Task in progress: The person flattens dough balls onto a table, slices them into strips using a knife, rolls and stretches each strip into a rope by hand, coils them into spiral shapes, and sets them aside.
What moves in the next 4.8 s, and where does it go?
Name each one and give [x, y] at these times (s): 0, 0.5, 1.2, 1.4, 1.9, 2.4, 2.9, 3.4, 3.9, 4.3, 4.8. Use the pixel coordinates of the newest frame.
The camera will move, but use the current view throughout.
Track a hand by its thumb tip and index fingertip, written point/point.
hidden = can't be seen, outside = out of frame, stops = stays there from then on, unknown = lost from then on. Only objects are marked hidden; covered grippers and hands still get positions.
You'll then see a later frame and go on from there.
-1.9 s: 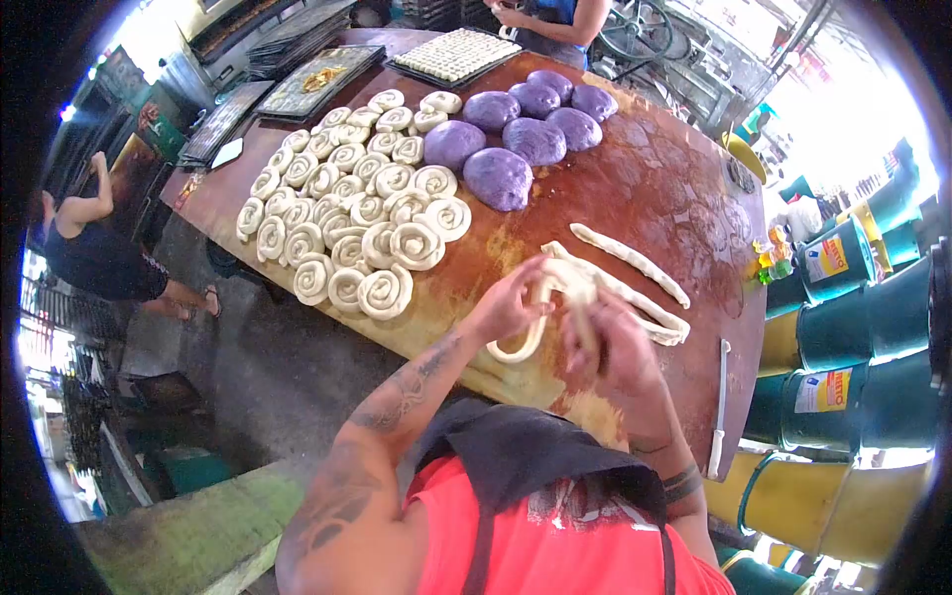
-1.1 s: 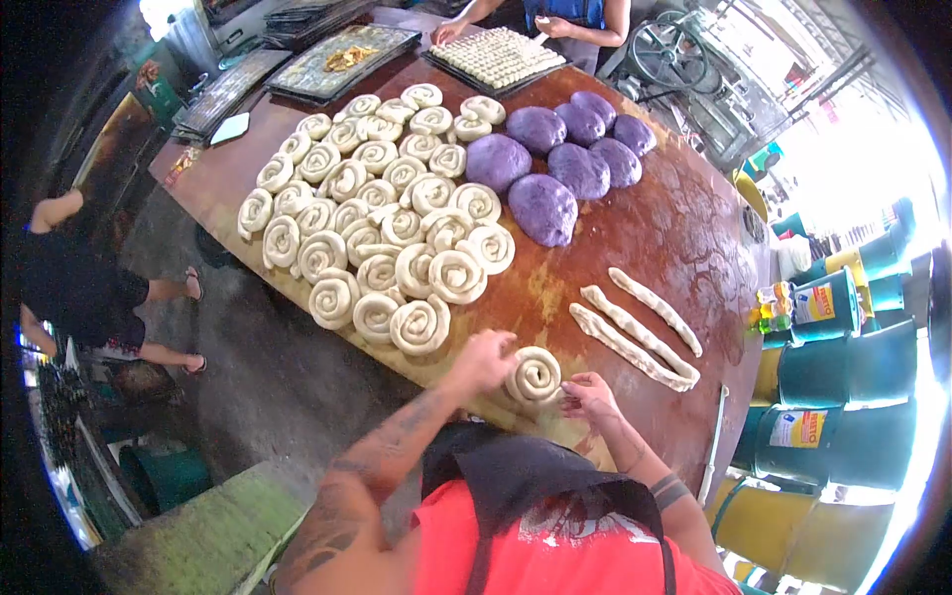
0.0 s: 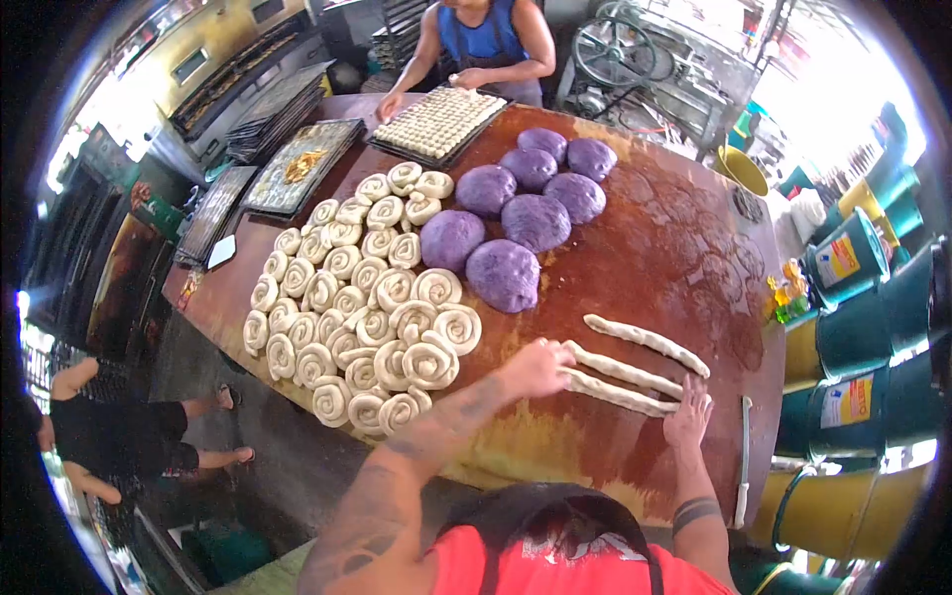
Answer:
white dough rope / spiral: [620, 396] [634, 408] [633, 451] [639, 425] [630, 408] [602, 473] [609, 448] [628, 467] [566, 452] [543, 428] [488, 368]
left hand: [570, 382]/[568, 362] [589, 386]/[584, 386] [638, 455]/[636, 413] [622, 404]/[613, 365] [584, 356]/[570, 321] [548, 482]/[550, 441] [533, 427]/[534, 393] [569, 435]/[564, 416] [529, 453]/[525, 435] [524, 424]/[516, 400] [471, 358]/[471, 330]
right hand: [677, 412]/[688, 378] [708, 434]/[708, 432] [657, 460]/[688, 434] [694, 429]/[716, 414] [716, 402]/[733, 387] [599, 508]/[620, 476] [632, 472]/[660, 444] [706, 420]/[691, 425] [610, 399]/[597, 407] [562, 434]/[576, 427] [503, 351]/[507, 310]

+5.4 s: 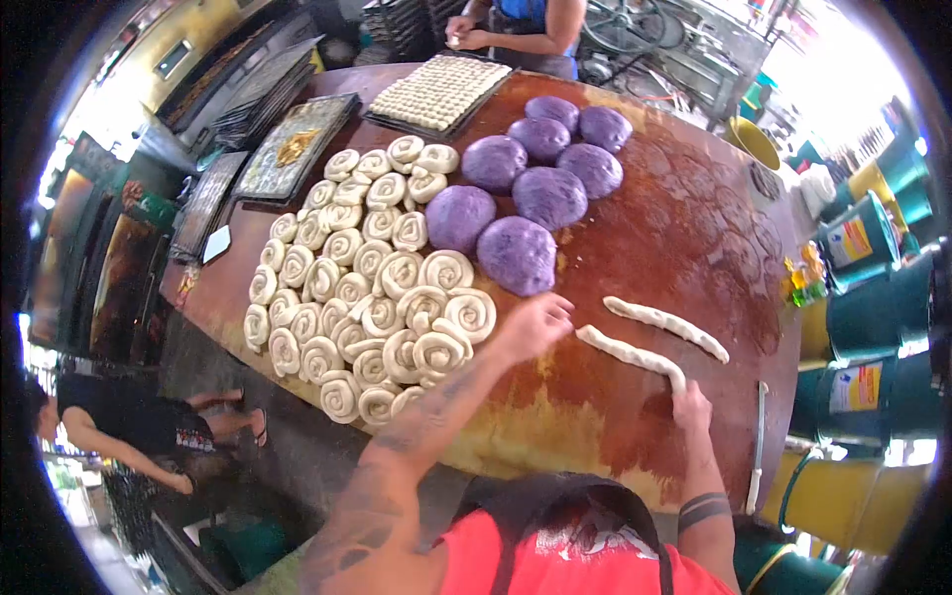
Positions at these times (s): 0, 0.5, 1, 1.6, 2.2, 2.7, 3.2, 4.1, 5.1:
white dough rope / spiral: [635, 356] [661, 423] [636, 460] [639, 460] [638, 422] [637, 382] [633, 438] [631, 397] [554, 393]
left hand: [570, 328]/[567, 310] [613, 412]/[618, 391] [620, 482]/[632, 446] [594, 483]/[600, 449] [580, 442]/[582, 407] [587, 336]/[575, 299] [557, 422]/[556, 386] [594, 395]/[591, 354] [554, 395]/[543, 366]
right hand: [678, 399]/[682, 387] [706, 445]/[711, 429] [652, 492]/[680, 463] [672, 497]/[702, 467] [696, 457]/[723, 442] [664, 360]/[683, 340] [670, 433]/[685, 405] [686, 416]/[661, 405] [563, 393]/[573, 372]

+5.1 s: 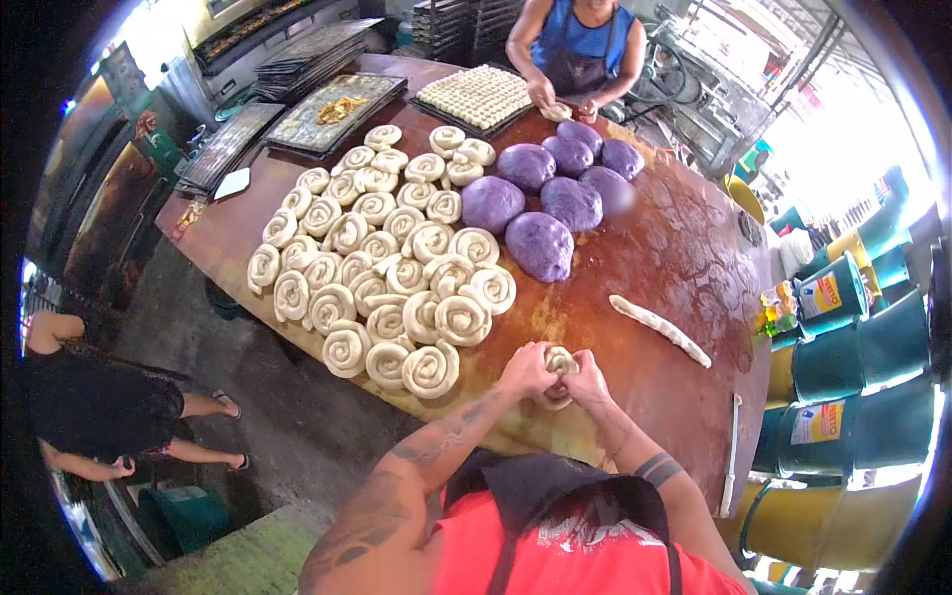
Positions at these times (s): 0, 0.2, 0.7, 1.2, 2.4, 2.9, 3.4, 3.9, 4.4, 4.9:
white dough rope / spiral: [556, 376] [555, 378] [440, 105] hidden hidden hidden hidden hidden hidden hidden
white dough rope / spiral: [662, 327] [662, 327] [652, 328] [657, 339] [643, 420] [636, 385] [611, 429] [596, 394] [589, 391] [569, 323]
left hand: [558, 376]/[548, 351] [548, 382]/[549, 351] [431, 119]/[440, 130] [615, 334]/[624, 284] [638, 411]/[644, 379] [619, 327]/[609, 298] [539, 400]/[525, 385] [583, 417]/[590, 389] [554, 383]/[550, 370] [572, 302]/[577, 280]
right hand: [565, 377]/[574, 360] [560, 366]/[556, 343] [675, 347]/[683, 327] [672, 344]/[661, 350] [671, 428]/[688, 405] [707, 376]/[716, 362] [689, 449]/[685, 453] [672, 398]/[657, 408] [606, 395]/[610, 397] [600, 293]/[613, 262]

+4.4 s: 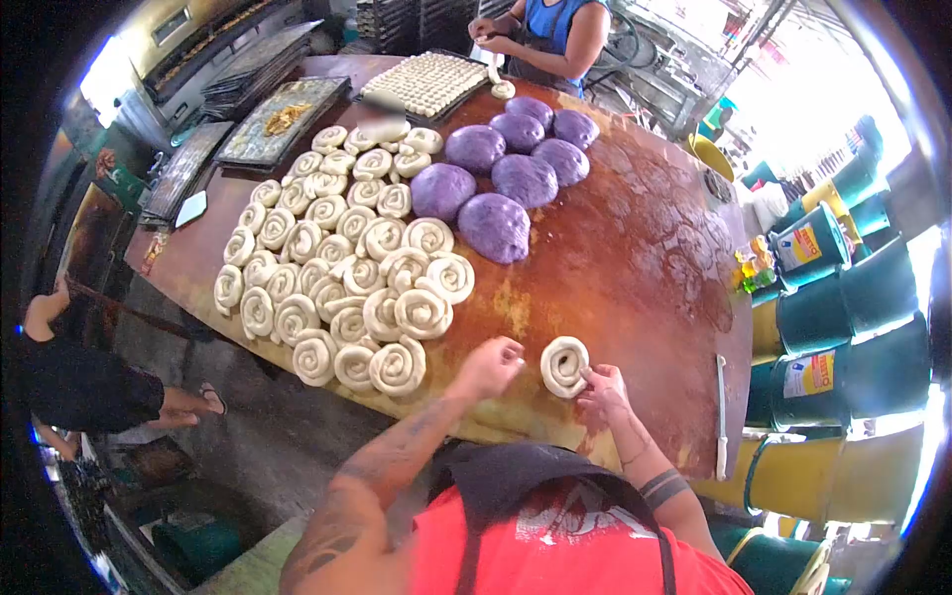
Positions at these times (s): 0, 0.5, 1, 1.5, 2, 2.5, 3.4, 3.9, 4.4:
white dough rope / spiral: [565, 367] [533, 304] [469, 117] stops
purple dough ball: [494, 228] [494, 228] [494, 228] [489, 220] [670, 296] [638, 385] stops
left hand: [523, 365]/[518, 352] [527, 282]/[532, 258] [492, 181]/[490, 180] [487, 317]/[489, 311] [514, 358]/[511, 348] [644, 361]/[633, 337] [655, 398]/[647, 366] [645, 379]/[641, 349] [627, 406]/[618, 365]
right hand: [580, 371]/[586, 372] [554, 270]/[565, 236] [539, 265]/[532, 267] [503, 209]/[493, 214] [638, 344]/[649, 310] [640, 364]/[647, 343] [654, 394]/[662, 362] [636, 375]/[646, 344] [608, 396]/[624, 361]

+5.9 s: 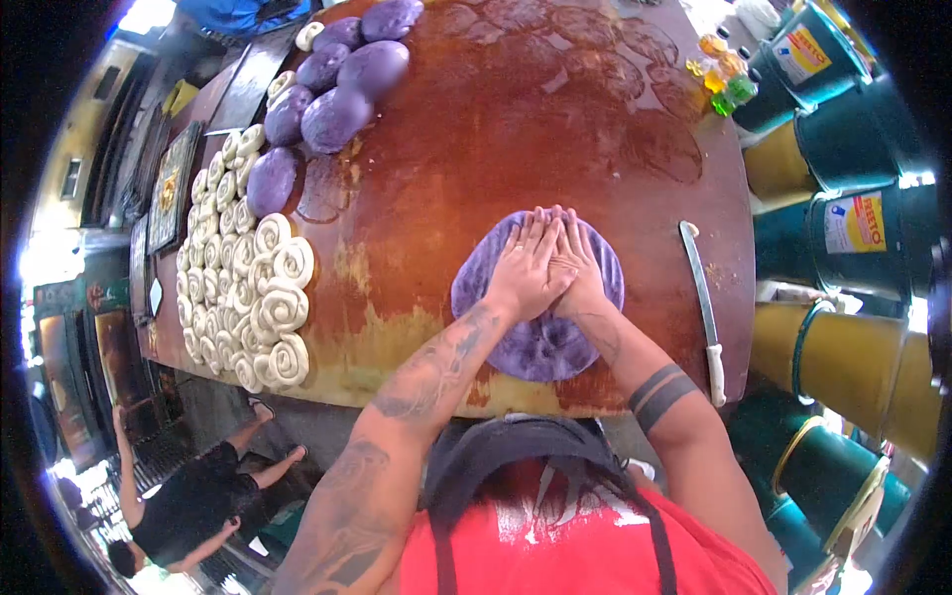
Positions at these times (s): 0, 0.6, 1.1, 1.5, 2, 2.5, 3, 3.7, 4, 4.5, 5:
purple dough ball: [537, 295] [529, 292] [525, 294] [525, 294] [527, 296] [531, 299] [529, 292] [523, 288] [519, 289] [513, 293] [521, 289]
left hand: [571, 276]/[549, 217] [522, 277]/[503, 218] [490, 338]/[485, 280] [531, 388]/[541, 331] [597, 379]/[611, 328] [611, 309]/[608, 256] [578, 251]/[563, 204] [510, 260]/[491, 207] [491, 316]/[476, 260] [483, 347]/[474, 295] [565, 396]/[584, 352]
right hand: [536, 264]/[537, 216] [487, 281]/[490, 223] [461, 332]/[470, 280] [505, 363]/[509, 319] [558, 354]/[573, 313] [572, 301]/[576, 259] [545, 259]/[548, 205] [480, 282]/[476, 232] [461, 322]/[461, 267] [450, 351]/[444, 300] [529, 380]/[534, 339]

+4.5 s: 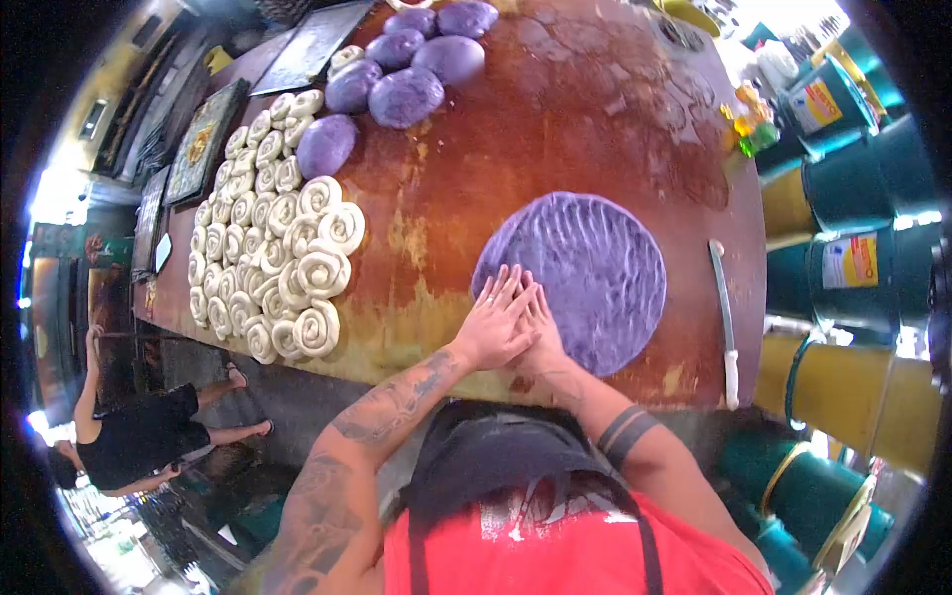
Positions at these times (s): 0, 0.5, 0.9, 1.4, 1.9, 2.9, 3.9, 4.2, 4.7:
left hand: [534, 333]/[531, 282] [606, 386]/[626, 346] [637, 367]/[650, 335] [627, 298]/[629, 260] [616, 263]/[613, 224] [554, 232]/[543, 195] [492, 296]/[498, 272] [563, 338]/[571, 302] [609, 316]/[618, 276]
right hand: [498, 336]/[499, 285] [565, 374]/[574, 334] [607, 364]/[620, 327] [633, 305]/[643, 269] [615, 270]/[632, 229] [562, 229]/[563, 188] [478, 303]/[495, 267] [556, 336]/[576, 299] [616, 300]/[642, 264]

